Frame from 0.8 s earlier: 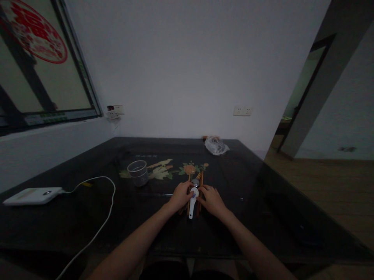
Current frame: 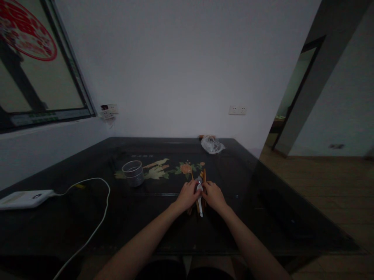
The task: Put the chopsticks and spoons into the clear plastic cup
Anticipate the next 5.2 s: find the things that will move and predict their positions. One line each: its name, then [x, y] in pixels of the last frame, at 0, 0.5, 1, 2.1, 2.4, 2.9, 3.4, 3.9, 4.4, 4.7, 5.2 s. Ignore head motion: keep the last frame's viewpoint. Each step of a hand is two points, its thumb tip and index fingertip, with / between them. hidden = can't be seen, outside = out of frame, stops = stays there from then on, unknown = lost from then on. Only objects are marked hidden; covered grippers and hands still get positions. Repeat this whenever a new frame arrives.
clear plastic cup: [133, 173] [133, 173] [133, 173] [133, 173] [134, 173] [139, 173] [161, 172] [181, 174] [183, 177] stops
left hand: [200, 189]/[201, 185] [199, 188]/[199, 187] [195, 186]/[195, 183] [118, 170]/[122, 167] [125, 169]/[131, 168] [130, 169]/[136, 167] [152, 170]/[157, 166] [175, 175]/[177, 169] [177, 176]/[179, 169] stops
right hand: [202, 190]/[201, 187] [201, 190]/[202, 188] [205, 185]/[204, 184] [153, 182]/[155, 171] [144, 188]/[148, 172] [142, 188]/[145, 171] unknown

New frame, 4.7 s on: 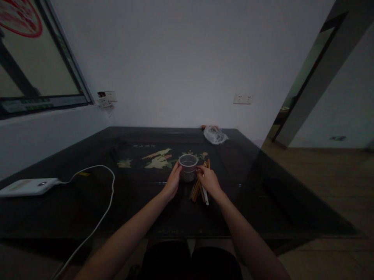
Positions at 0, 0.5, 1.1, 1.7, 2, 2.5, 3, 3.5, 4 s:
wooden chopsticks: hidden hidden hidden [209, 177] [209, 177] [211, 178] [214, 178] [218, 177] [222, 169]
left hand: [182, 166]/[184, 159] [182, 167]/[184, 159] [181, 169]/[184, 161] [179, 168]/[180, 159] [175, 165]/[174, 156] [206, 200]/[214, 199] [211, 210]/[217, 204] [210, 206]/[215, 202] [208, 202]/[213, 200]
right hand: [199, 172]/[195, 168] [199, 170]/[196, 168] [201, 170]/[197, 168] [211, 169]/[210, 169] [208, 171]/[211, 170] [210, 173]/[212, 169] [212, 173]/[214, 167] [215, 170]/[216, 164] [218, 158]/[216, 159]

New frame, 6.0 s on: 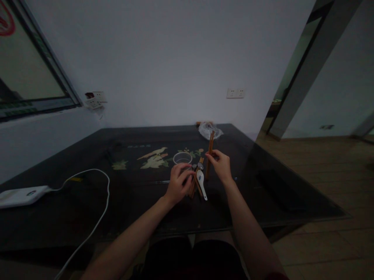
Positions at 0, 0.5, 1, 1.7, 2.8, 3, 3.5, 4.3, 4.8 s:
wooden chopsticks: [209, 155] [210, 155] [210, 155] [226, 143] [181, 147] stops
left hand: [190, 176]/[194, 173] [188, 172]/[171, 156] [188, 173]/[180, 162] stops
right hand: [206, 154]/[207, 155] [207, 153]/[207, 155] [208, 153]/[207, 154] [224, 142]/[223, 142] [178, 147]/[182, 150] [178, 147]/[182, 151] [179, 145]/[183, 151] [180, 145]/[183, 150] [200, 148]/[198, 152]

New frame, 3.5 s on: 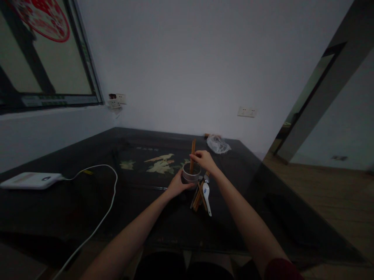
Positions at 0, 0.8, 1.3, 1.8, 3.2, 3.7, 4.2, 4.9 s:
white soup spoon: [206, 195] [206, 195] [206, 195] [206, 195] [206, 201] [206, 201] [210, 202] [217, 199]
left hand: [194, 185]/[189, 170] [194, 185]/[188, 171] [193, 185]/[188, 170] [193, 183]/[188, 170] [203, 199]/[202, 196] [200, 199]/[200, 195] [203, 202]/[203, 198] [208, 205]/[211, 194]
right hand: [190, 155]/[193, 161] [190, 154]/[192, 160] [210, 161]/[207, 164] [208, 177]/[209, 180] [202, 186]/[204, 186] [203, 190]/[205, 187] [208, 191]/[206, 188] [214, 189]/[213, 186]

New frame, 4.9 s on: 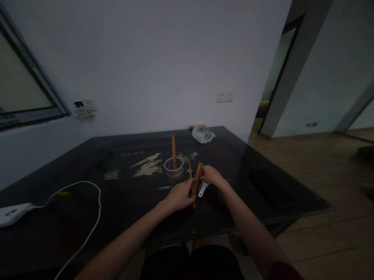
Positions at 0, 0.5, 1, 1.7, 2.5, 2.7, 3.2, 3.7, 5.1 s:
wooden chopsticks: [195, 184] [195, 184] [195, 184] [194, 183] [151, 139] [154, 139] [163, 146] [166, 148] [171, 152]
left hand: [195, 196]/[197, 184] [197, 181]/[194, 179] [196, 178]/[195, 178] [196, 177]/[194, 178] [157, 142]/[154, 142] [160, 145]/[157, 144] [166, 151]/[164, 151] [170, 154]/[168, 155] [164, 152]/[164, 150]
right hand: [201, 178]/[201, 176] [203, 177]/[201, 174] [202, 176]/[202, 174] [207, 163]/[208, 162] [181, 178]/[181, 154] [179, 178]/[178, 156] [175, 180]/[174, 159] stops

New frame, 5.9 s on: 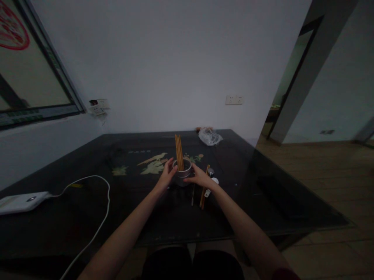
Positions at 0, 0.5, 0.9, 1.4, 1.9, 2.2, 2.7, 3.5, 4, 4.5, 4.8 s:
wooden chopsticks: [204, 190] [204, 190] [205, 188] [204, 187] [203, 187] [204, 187] [205, 187] [206, 187] [206, 175] [207, 166] [205, 160]
left hand: [177, 166]/[174, 159] [186, 182]/[181, 164] [186, 182]/[180, 164] [186, 182]/[181, 167] stops
right hand: [184, 182]/[184, 163] [204, 168]/[201, 162] [206, 173]/[209, 172] [202, 177]/[207, 173] [201, 176]/[207, 172] [202, 174]/[206, 173] [202, 174]/[205, 174] [201, 175]/[203, 175] [204, 164]/[205, 167] [206, 157]/[206, 155] [205, 157]/[204, 155]

